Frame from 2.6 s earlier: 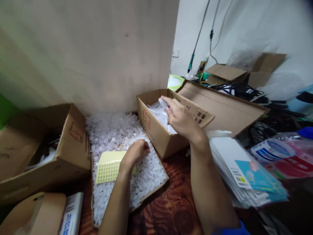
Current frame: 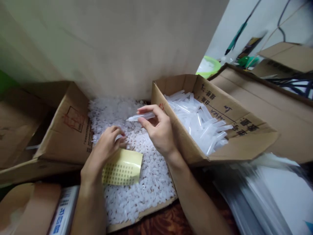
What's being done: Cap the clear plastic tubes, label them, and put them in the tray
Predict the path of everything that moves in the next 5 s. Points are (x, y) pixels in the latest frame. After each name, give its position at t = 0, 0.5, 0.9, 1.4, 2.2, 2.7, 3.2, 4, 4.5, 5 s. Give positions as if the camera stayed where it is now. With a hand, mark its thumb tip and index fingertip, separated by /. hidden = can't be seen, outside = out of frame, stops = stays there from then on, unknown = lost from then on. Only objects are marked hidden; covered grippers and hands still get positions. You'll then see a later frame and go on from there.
yellow sticker sheet: (123, 168) (123, 168) (123, 168) (123, 168) (123, 168) (125, 169) (105, 140) (133, 114) (135, 117) (134, 119)
clear plastic tube: (143, 117) (132, 123) (132, 125) (135, 123) (143, 122) (142, 120) (137, 131) (146, 124) (145, 126) (143, 126)
small clear plastic cap: (119, 137) (119, 129) (120, 127) (123, 126) (134, 126) (134, 126) hidden hidden hidden hidden
left hand: (124, 138)/(125, 139) (116, 128)/(120, 131) (122, 129)/(124, 127) (128, 129)/(129, 129) (130, 125)/(133, 140) (125, 162)/(124, 153) (95, 126)/(95, 124) (128, 126)/(130, 122) (127, 128)/(128, 125) (122, 126)/(125, 128)
right hand: (138, 120)/(137, 114) (126, 126)/(130, 121) (128, 119)/(137, 123) (133, 117)/(139, 124) (137, 116)/(142, 123) (136, 113)/(143, 122) (124, 130)/(126, 129) (126, 125)/(129, 130) (122, 125)/(127, 131) (120, 125)/(127, 133)

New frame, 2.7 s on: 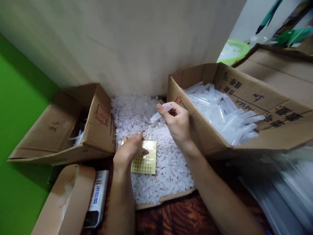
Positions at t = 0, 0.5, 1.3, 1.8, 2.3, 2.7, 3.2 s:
yellow sticker sheet: (146, 159) (128, 132) (153, 106) (155, 110) (155, 111) (150, 105) (151, 101)
clear plastic tube: (161, 112) (157, 124) (166, 116) (166, 117) (164, 117) (164, 118) (160, 121)
left hand: (145, 153)/(144, 145) (120, 120)/(119, 119) (149, 118)/(151, 114) (149, 119)/(150, 117) (144, 118)/(147, 119) (147, 117)/(149, 123) (155, 118)/(157, 123)
right hand: (156, 106)/(162, 114) (145, 123)/(146, 122) (148, 117)/(150, 122) (145, 117)/(148, 122) (144, 116)/(148, 124) (148, 116)/(149, 121) (155, 119)/(149, 123)

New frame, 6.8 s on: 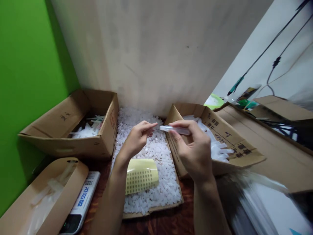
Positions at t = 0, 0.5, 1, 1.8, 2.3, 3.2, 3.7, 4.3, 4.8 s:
clear plastic tube: (176, 130) (166, 127) (166, 129) (167, 129) (163, 130) (164, 130) (164, 128) (166, 129) (166, 130)
small clear plastic cap: hidden hidden hidden hidden (147, 135) (148, 130) (155, 128) (157, 129) (161, 131)
left hand: (152, 131)/(160, 125) (154, 127)/(155, 125) (155, 129)/(156, 127) (149, 151)/(149, 154) (149, 137)/(149, 135) (150, 132)/(150, 130) (157, 130)/(156, 126) (159, 126)/(153, 135) (160, 128)/(156, 139)
right hand: (173, 127)/(173, 125) (166, 123)/(165, 126) (164, 125)/(166, 128) (165, 126)/(165, 127) (162, 130)/(160, 130) (162, 130)/(160, 130) (163, 125)/(162, 126) (165, 124)/(165, 128) (164, 125)/(165, 129)

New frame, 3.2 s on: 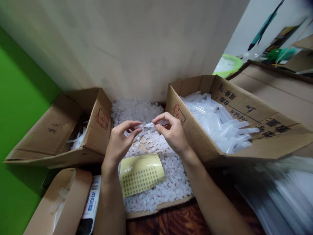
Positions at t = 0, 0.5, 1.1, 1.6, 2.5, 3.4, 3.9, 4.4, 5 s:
yellow sticker sheet: (141, 174) (141, 174) (141, 174) (141, 174) (145, 174) (128, 138) (135, 133) (154, 115) (155, 117)
clear plastic tube: (157, 123) (156, 122) (158, 123) (158, 125) (163, 120) (158, 128) (163, 124) (167, 122) (167, 122)
small clear plastic cap: (139, 127) (145, 124) (147, 126) (152, 127) (160, 128) hidden hidden hidden hidden
left hand: (142, 129)/(142, 125) (147, 127)/(145, 122) (147, 122)/(146, 133) (149, 123)/(149, 137) (149, 164)/(142, 156) (121, 122)/(121, 121) (123, 121)/(123, 118) (151, 123)/(152, 122) (153, 124)/(151, 124)
right hand: (155, 124)/(153, 124) (152, 119)/(153, 120) (154, 118)/(158, 122) (153, 120)/(157, 124) (156, 116)/(160, 118) (144, 133)/(149, 128) (150, 123)/(152, 126) (150, 121)/(152, 124) (150, 121)/(153, 124)

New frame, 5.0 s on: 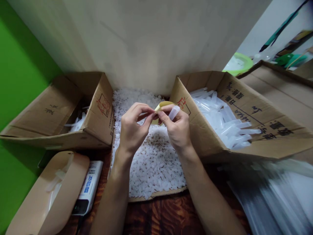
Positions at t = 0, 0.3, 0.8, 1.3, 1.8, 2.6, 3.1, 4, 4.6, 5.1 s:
clear plastic tube: (173, 114) (173, 114) (173, 114) (173, 113) (172, 115) (171, 117) (170, 116) (166, 119) stops
left hand: (158, 114)/(156, 114) (157, 114)/(156, 114) (155, 114)/(155, 115) (154, 115)/(159, 115) (154, 117)/(157, 118) (153, 119)/(156, 118) (151, 115)/(154, 117) (158, 121)/(165, 119) (158, 119)/(162, 120) (162, 120)/(167, 111)
right hand: (156, 110)/(158, 114) (156, 109)/(158, 115) (155, 108)/(158, 115) (155, 111)/(157, 116) (156, 114)/(156, 120) (156, 114)/(155, 120) (155, 115)/(154, 119) (160, 118)/(156, 122) stops

